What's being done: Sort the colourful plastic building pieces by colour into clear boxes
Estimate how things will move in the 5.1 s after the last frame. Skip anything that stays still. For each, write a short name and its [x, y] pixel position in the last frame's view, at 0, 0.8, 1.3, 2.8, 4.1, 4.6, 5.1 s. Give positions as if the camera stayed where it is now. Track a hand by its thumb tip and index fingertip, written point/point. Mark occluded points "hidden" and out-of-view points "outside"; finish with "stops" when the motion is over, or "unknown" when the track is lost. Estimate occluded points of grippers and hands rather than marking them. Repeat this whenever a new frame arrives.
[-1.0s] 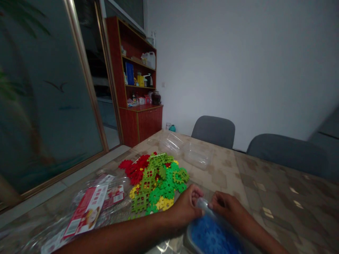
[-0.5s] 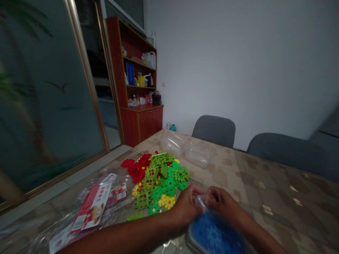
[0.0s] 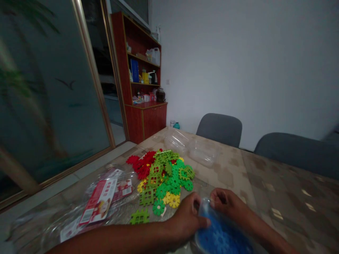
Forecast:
clear plastic box: [222, 234] [223, 226] [229, 237] hidden hidden hidden hidden
clear lid with pink label: [224, 227] [221, 220] [229, 223] [265, 244] [120, 177] [114, 182] [107, 189]
left hand: [211, 227]/[202, 208] [219, 220]/[217, 197] [215, 204]/[220, 199] [256, 235]/[251, 225] [114, 196]/[127, 164] unknown
right hand: [209, 203]/[216, 206] [216, 194]/[220, 201] [241, 219]/[231, 206] unknown

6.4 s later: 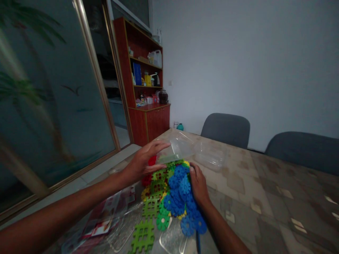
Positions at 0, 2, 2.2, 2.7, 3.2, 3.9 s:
clear plastic box: [181, 157] [211, 154] stops
pile of colourful plastic building pieces: [162, 190] [162, 190] [162, 190] [164, 193] [166, 195] [169, 197]
left hand: [166, 163]/[169, 145] [149, 171]/[156, 164] [135, 185]/[144, 165] [130, 218]/[143, 181] [138, 179]/[143, 165] [151, 182]/[162, 158]

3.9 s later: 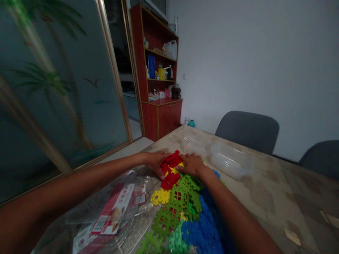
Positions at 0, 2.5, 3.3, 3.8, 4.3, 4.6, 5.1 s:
clear lid with pink label: [113, 208] [113, 208] [113, 208] [113, 208] [113, 208] [126, 211] [152, 185]
clear lid with pink label: hidden hidden hidden hidden hidden [96, 253] [126, 207]
pile of colourful plastic building pieces: [183, 205] hidden [227, 239] [223, 246] outside outside outside
left hand: [162, 183]/[174, 157] [175, 173]/[186, 160] [171, 185]/[179, 168] [166, 214]/[183, 190] [209, 240]/[222, 223] [121, 219]/[147, 183] [152, 190]/[161, 170]

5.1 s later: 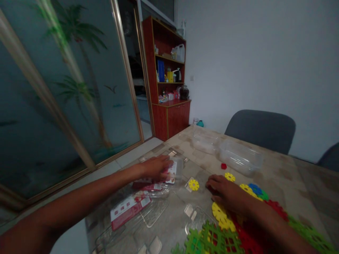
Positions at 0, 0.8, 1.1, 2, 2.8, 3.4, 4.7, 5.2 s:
clear lid with pink label: [169, 170] [184, 171] [184, 171] [194, 160] stops
clear lid with pink label: [151, 183] [162, 176] [162, 176] [168, 159] stops
clear lid with pink label: [130, 209] [137, 202] [146, 192] hidden [161, 182] stops
pile of colourful plastic building pieces: [244, 229] [253, 236] [242, 233] [265, 228] [254, 251] outside outside outside
left hand: [167, 178]/[174, 163] [129, 223]/[143, 183] [139, 209]/[148, 175] [191, 183]/[197, 169] [229, 199]/[230, 183] [251, 189]/[252, 190] [234, 206]/[236, 196] [235, 207]/[239, 207]
right hand: [215, 197]/[207, 191] [216, 209]/[214, 211] [215, 178]/[213, 170] [206, 214]/[208, 212] [281, 202]/[268, 193] [292, 207]/[270, 196] outside/[290, 228] outside/[297, 246]

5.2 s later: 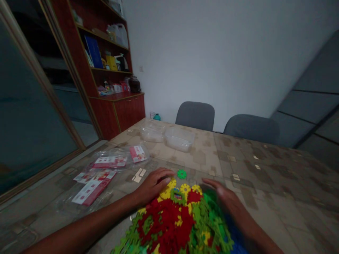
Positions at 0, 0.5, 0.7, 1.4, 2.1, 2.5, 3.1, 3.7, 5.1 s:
clear plastic box: [179, 138] [179, 138] [179, 138] [179, 136] [209, 151] [205, 159] stops
clear plastic box: [153, 131] [153, 131] [153, 131] [155, 130] [169, 156] [181, 158] stops
clear plastic box: hidden hidden hidden [154, 136] [154, 136] [154, 136] [154, 136] [153, 132] [157, 149]
clear plastic box: hidden hidden hidden hidden [180, 136] [180, 136] [180, 136] [181, 133] [190, 115]
pile of colourful plastic building pieces: [177, 222] [177, 217] [176, 202] stops
left hand: [171, 180]/[176, 178] [170, 182]/[176, 181] [158, 154]/[164, 149] [152, 133]/[153, 128] [159, 159]/[164, 158] [184, 162]/[183, 158] [174, 172]/[178, 167] [162, 143]/[162, 138] [156, 145]/[150, 150]

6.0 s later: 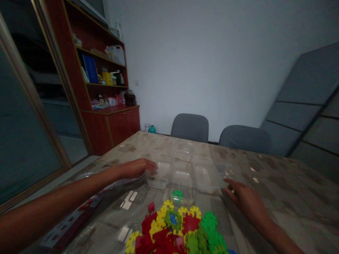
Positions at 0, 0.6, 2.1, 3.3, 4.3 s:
clear plastic box: [182, 183] [182, 183] [183, 186] [186, 165] [180, 171]
clear plastic box: [181, 150] [181, 150] [179, 137] [255, 182] [258, 191]
pile of colourful plastic building pieces: [175, 231] [175, 231] [175, 231] [175, 231] outside
left hand: [141, 170]/[153, 178] [141, 171]/[152, 180] [174, 208]/[181, 173] [193, 183]/[200, 176] [156, 234]/[163, 211]
right hand: [228, 189]/[224, 181] [228, 190]/[223, 179] [186, 142]/[187, 135] [245, 188]/[242, 179] [182, 216]/[177, 206]

